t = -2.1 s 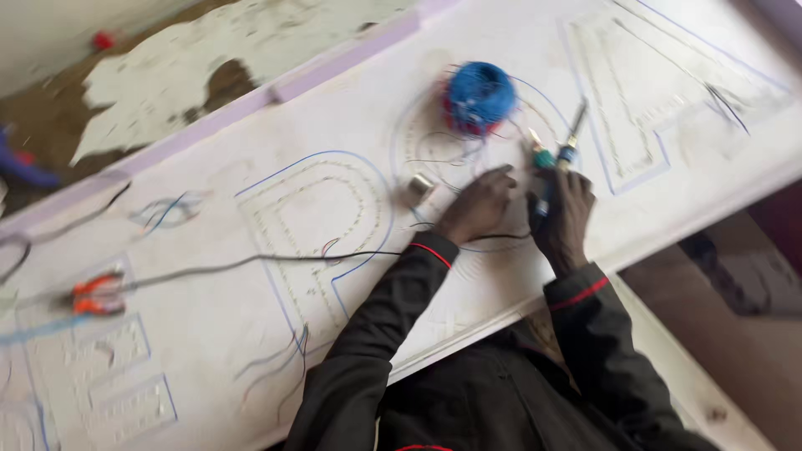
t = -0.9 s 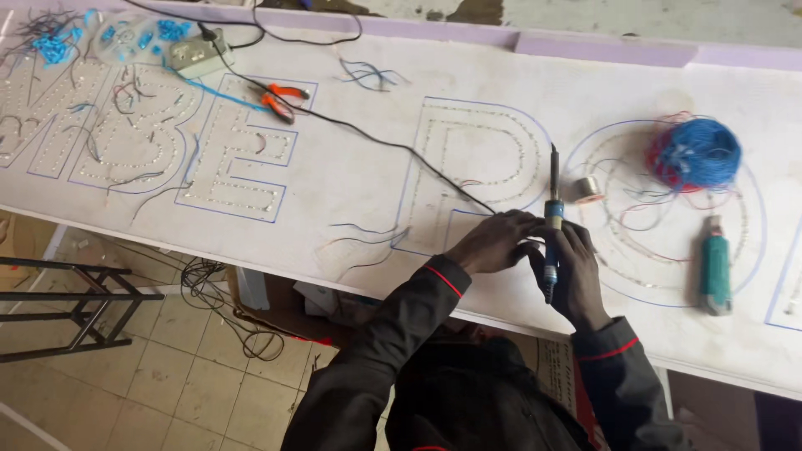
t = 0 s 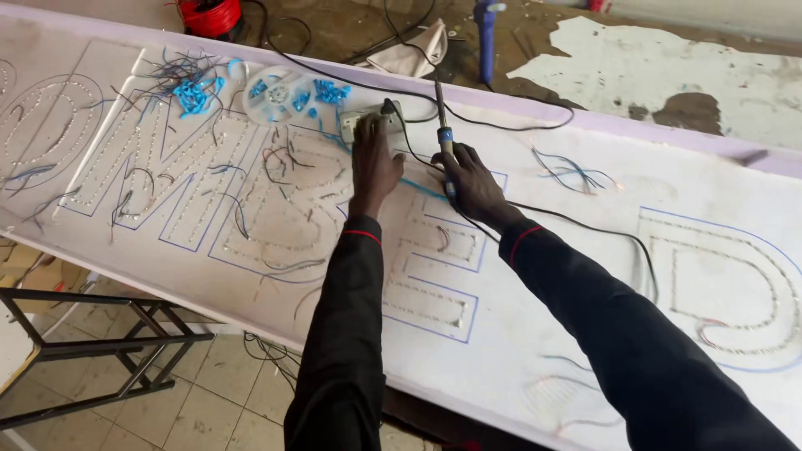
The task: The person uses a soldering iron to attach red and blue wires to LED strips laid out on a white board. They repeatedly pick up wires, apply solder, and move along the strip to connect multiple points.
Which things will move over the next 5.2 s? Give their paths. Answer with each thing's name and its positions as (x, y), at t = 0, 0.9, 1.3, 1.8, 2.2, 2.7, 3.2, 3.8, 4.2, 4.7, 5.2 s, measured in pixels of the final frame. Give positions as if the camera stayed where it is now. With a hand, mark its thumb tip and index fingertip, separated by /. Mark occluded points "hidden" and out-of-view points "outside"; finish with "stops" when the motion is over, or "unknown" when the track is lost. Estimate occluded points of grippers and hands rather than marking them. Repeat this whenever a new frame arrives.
blue-handled soldering iron: (446, 142) (424, 100) (545, 158) (734, 247) outside outside outside outside outside outside outside
grey power socket box: (372, 123) (374, 104) (492, 164) (664, 246) (645, 244) (621, 236) stops
left hand: (402, 154)/(392, 126) (395, 135)/(365, 107) (528, 186)/(489, 148) (691, 259)/(624, 221) (633, 248)/(592, 220) (634, 260)/(595, 214) (654, 250)/(641, 245) (723, 269)/(701, 255) outside/(770, 326) outside outside
right hand: (442, 179)/(433, 162) (403, 145)/(406, 120) (507, 207)/(520, 181) (687, 274)/(717, 254) (786, 312)/outside outside outside outside outside outside outside

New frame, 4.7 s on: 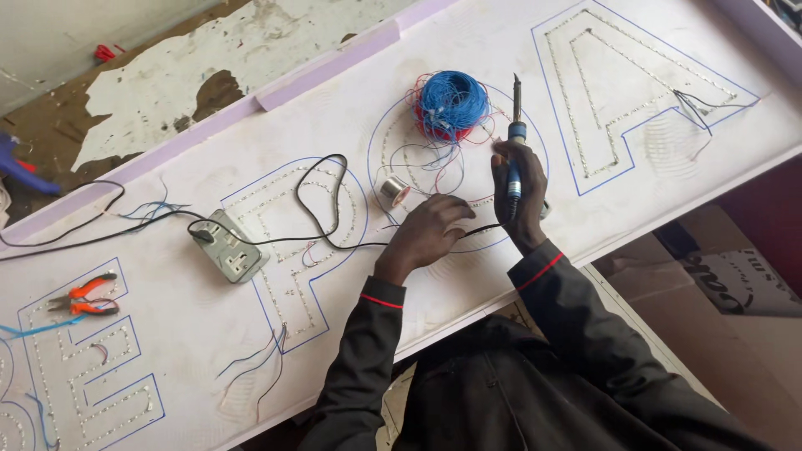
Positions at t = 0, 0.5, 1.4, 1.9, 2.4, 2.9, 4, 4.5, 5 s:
blue-handled soldering iron: (516, 142) (509, 148) (545, 135) (535, 134) (536, 130) (525, 139) (523, 137) (498, 141) (492, 147)
bundle of blue and red wire: (451, 105) (451, 105) (380, 73) stops
green utility knife: (488, 187) (486, 166) (514, 149) (512, 145) (514, 141) (513, 146) (506, 147) (480, 155) (474, 156)
thin red wire strand: hidden hidden hidden (461, 128) (462, 127) (453, 135) (464, 172) (454, 160) (468, 162)
left hand: (463, 229)/(474, 216) (450, 179)/(459, 176) (417, 110)/(422, 106) (456, 141)/(463, 142) (458, 155)/(460, 154) (447, 160)/(442, 167) (449, 172)/(456, 169) (442, 165)/(446, 165) (460, 167)/(463, 168)
right hand: (495, 156)/(499, 147) (491, 185)/(496, 160) (525, 172)/(523, 147) (516, 167)/(515, 146) (514, 164)/(514, 151) (505, 170)/(505, 152) (505, 171)/(505, 151) (490, 177)/(483, 156) (483, 171)/(479, 164)

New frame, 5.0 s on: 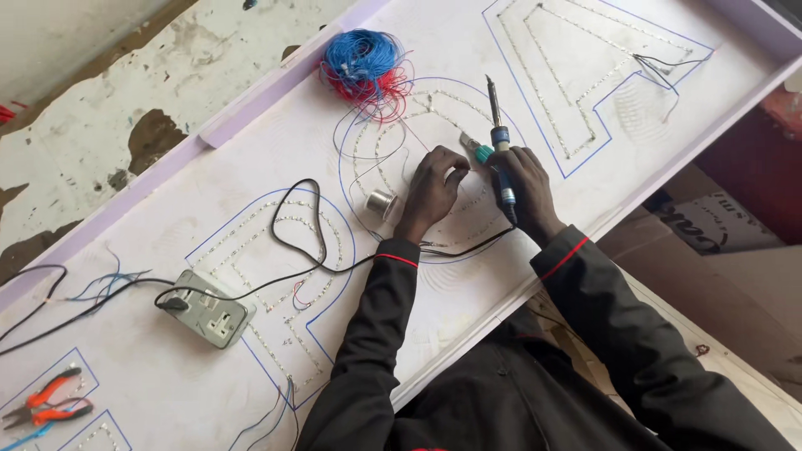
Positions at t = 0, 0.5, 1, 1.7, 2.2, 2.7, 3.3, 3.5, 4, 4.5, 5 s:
blue-handled soldering iron: (501, 143) (555, 106) (527, 128) (522, 131) (557, 115) (569, 110) (512, 134) stops
green utility knife: (484, 154) (530, 126) (565, 145) (565, 145) (538, 129) (540, 127) (484, 158) stops
thin red wire strand: (474, 159) (489, 161) (501, 157) (490, 157) (494, 158) (491, 153) (447, 131) (447, 131) (450, 129) (448, 137) (455, 153)
left hand: (465, 165)/(469, 166) (476, 163)/(477, 162) (493, 156)/(494, 156) (472, 163)/(472, 162) (468, 164)/(470, 162) (468, 163)/(470, 159) (439, 137)/(441, 134) (438, 139)/(439, 133) (436, 142)/(439, 135) (441, 152)/(445, 138) (446, 155)/(453, 148)
right hand: (493, 169)/(488, 162) (543, 149)/(536, 130) (523, 159)/(513, 147) (522, 164)/(510, 153) (546, 162)/(537, 136) (548, 153)/(548, 129) (495, 171)/(498, 160) (491, 174)/(496, 158) (492, 172)/(495, 154) stops

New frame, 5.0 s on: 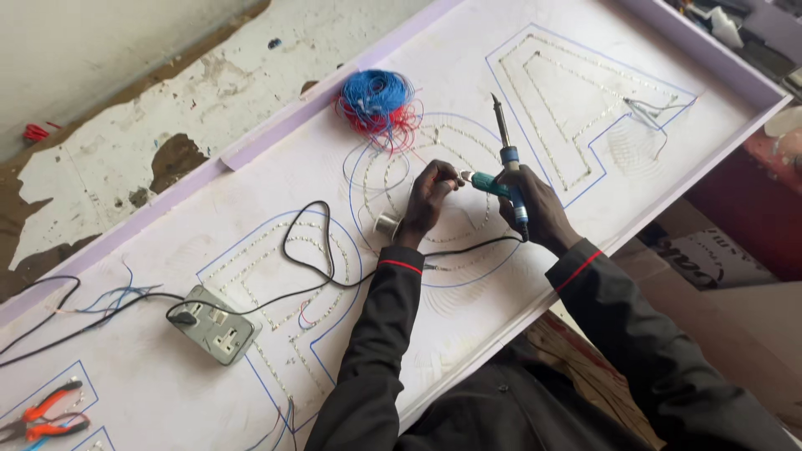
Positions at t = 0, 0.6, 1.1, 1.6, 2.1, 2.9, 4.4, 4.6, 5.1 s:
blue-handled soldering iron: (510, 160) (506, 166) (546, 132) (487, 141) (478, 146) (488, 140) (554, 144) (552, 151) (534, 164)
green utility knife: (487, 184) (483, 190) (513, 144) (540, 139) (580, 132) stops
thin red wire strand: (460, 179) (446, 177) (430, 155) (461, 161) (462, 169) (470, 169) (474, 170) (481, 174) (496, 182)
left hand: (451, 181)/(458, 174) (444, 180)/(450, 165) (424, 166)/(422, 152) (449, 172)/(454, 166) (456, 175)/(460, 167) (463, 161)/(462, 163) (466, 157)/(463, 158) (480, 165)/(477, 161) (494, 175)/(492, 169)
right hand: (500, 196)/(501, 177) (500, 198)/(497, 178) (534, 159)/(534, 154) (475, 164)/(478, 162) (471, 170)/(471, 167) (474, 171)/(480, 160) (529, 165)/(538, 160) (531, 169)/(534, 170) (510, 189)/(525, 181)

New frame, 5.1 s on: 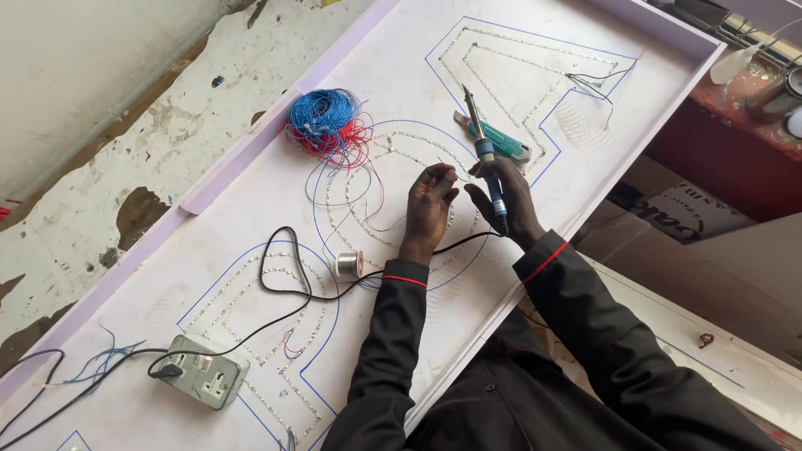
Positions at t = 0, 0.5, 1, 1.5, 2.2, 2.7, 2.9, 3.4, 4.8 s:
blue-handled soldering iron: (485, 155) (482, 164) (501, 157) (511, 175) (511, 184) (515, 193) (515, 196) (514, 201) (520, 203)
thin red wire strand: (456, 178) (471, 178) (467, 165) (473, 174) (470, 179) stops
left hand: (453, 171)/(450, 166) (467, 189)/(472, 181) (461, 171)/(464, 172) (466, 172)/(470, 174) (467, 185)/(467, 182) (467, 174)/(470, 174) (471, 176)/(470, 176) (473, 180)/(472, 181) (474, 177)/(475, 180)
right hand: (468, 184)/(479, 174) (474, 184)/(475, 181) (483, 167)/(486, 140) (504, 176)/(504, 170) (508, 186)/(508, 185) (520, 190)/(521, 193) (521, 192)/(523, 197) (523, 196)/(524, 204) (527, 195)/(528, 203)

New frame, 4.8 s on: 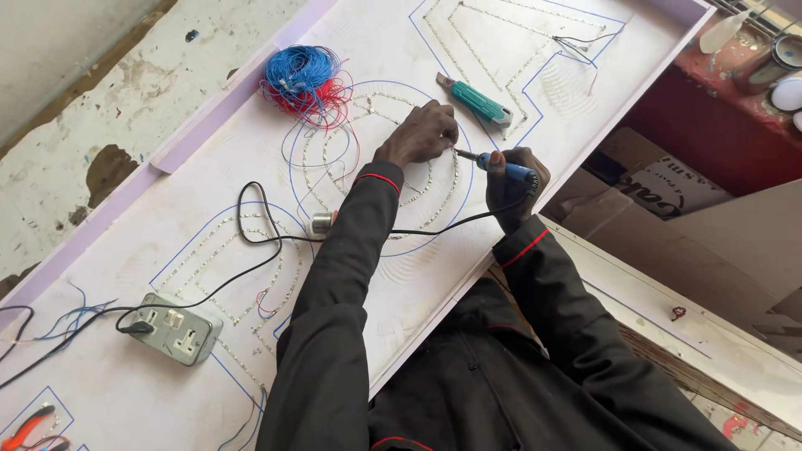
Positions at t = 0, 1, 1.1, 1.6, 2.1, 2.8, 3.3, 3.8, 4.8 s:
blue-handled soldering iron: (493, 164) (499, 160) (499, 158) (504, 142) (504, 140) (500, 132) (490, 126) (478, 130) (439, 114)
thin red wire strand: (452, 148) (453, 147) (452, 147) (453, 148) (454, 150) (447, 151) (439, 144) (438, 150) (435, 142)
left hand: (453, 143)/(453, 145) (452, 141)/(450, 146) (450, 143)/(450, 148) (451, 139)/(449, 144) (452, 145)/(452, 147) (435, 156)/(444, 149) (427, 149)/(436, 146) (425, 155)/(431, 153) (438, 145)/(431, 120)
right hand: (499, 154)/(501, 164) (511, 151)/(510, 160) (510, 149)/(510, 160) (508, 140)/(509, 139) (505, 145)/(509, 136) (497, 146)/(500, 132) (475, 149)/(480, 121) (461, 151)/(458, 141) (438, 139)/(429, 134)

